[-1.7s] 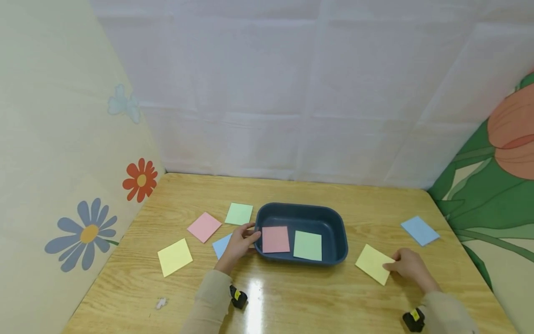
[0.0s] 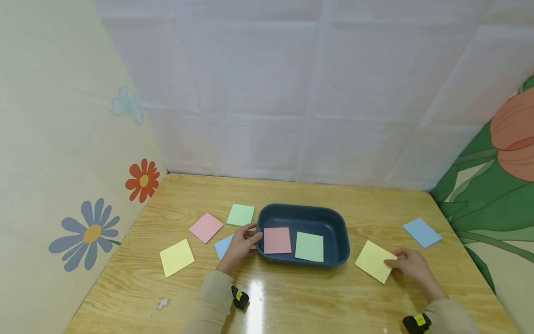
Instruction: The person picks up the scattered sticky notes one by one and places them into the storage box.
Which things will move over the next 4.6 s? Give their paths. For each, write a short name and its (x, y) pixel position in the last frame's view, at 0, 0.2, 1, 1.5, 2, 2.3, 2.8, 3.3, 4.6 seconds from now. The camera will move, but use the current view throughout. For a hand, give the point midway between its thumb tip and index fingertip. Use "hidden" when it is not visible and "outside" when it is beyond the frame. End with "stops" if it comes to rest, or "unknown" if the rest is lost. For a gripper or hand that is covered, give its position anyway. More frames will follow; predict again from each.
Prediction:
yellow sticky note pad: (375, 262) (376, 262) (378, 259) (379, 257) (382, 253) (385, 250) (385, 245) (382, 243) (369, 235)
right hand: (396, 262) (397, 260) (396, 253) (396, 252) (399, 249) (401, 245) (404, 240) (400, 237) (387, 228)

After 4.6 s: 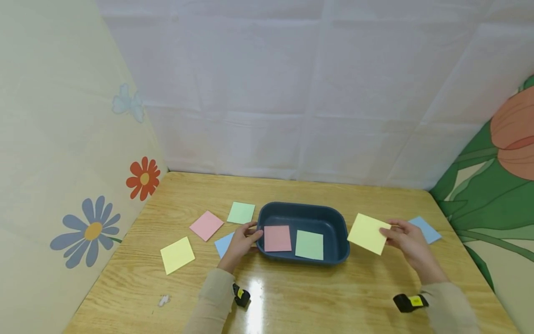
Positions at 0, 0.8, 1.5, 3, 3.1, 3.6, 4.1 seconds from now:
yellow sticky note pad: (369, 234) (353, 231) (340, 230) (313, 227) (312, 228) (303, 232) (299, 236)
right hand: (387, 226) (369, 223) (354, 222) (327, 220) (325, 220) (316, 221) (310, 225)

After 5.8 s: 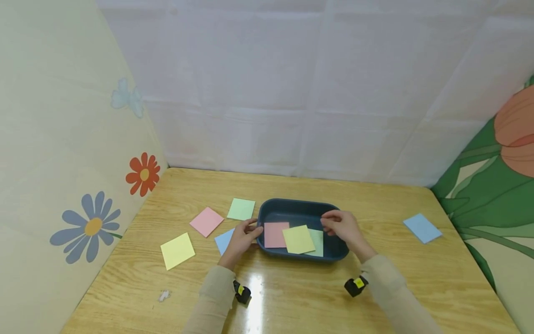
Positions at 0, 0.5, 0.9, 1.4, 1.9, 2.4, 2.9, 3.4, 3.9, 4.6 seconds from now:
right hand: (325, 220) (336, 219) (343, 218) (351, 219) (359, 220) (368, 223) (377, 223) (387, 224) (394, 226) (405, 227)

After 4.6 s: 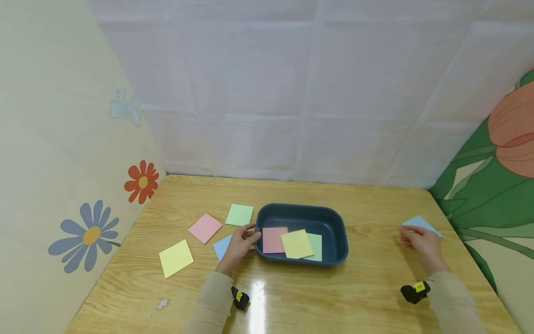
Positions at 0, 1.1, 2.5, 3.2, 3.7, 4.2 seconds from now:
right hand: (404, 228) (426, 228) (437, 236) (437, 240) (441, 237) (448, 239)

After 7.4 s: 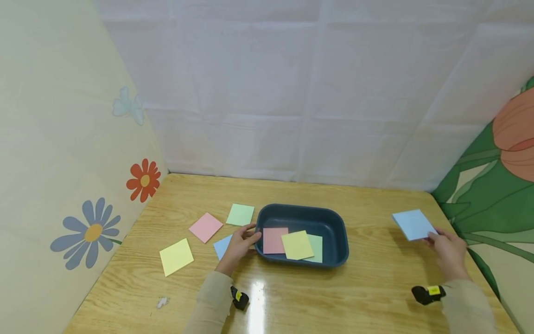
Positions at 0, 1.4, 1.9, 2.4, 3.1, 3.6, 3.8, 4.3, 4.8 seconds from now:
blue sticky note pad: (415, 225) (398, 216) (392, 214) (386, 212) (376, 211) (369, 211) (367, 211) (360, 210) (354, 212)
right hand: (434, 229) (418, 218) (413, 216) (404, 213) (395, 213) (387, 211) (385, 211) (377, 210) (372, 210)

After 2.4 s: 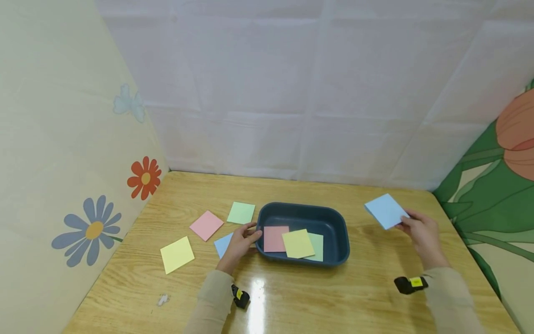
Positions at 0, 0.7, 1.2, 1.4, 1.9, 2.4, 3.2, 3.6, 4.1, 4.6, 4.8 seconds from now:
blue sticky note pad: (387, 212) (377, 211) (370, 210) (368, 210) (361, 209) (355, 211) (337, 219) (331, 222) (321, 230) (316, 235) (315, 236)
right hand: (406, 213) (396, 212) (389, 211) (387, 210) (379, 209) (373, 209) (355, 214) (348, 216) (336, 222) (330, 226) (328, 227)

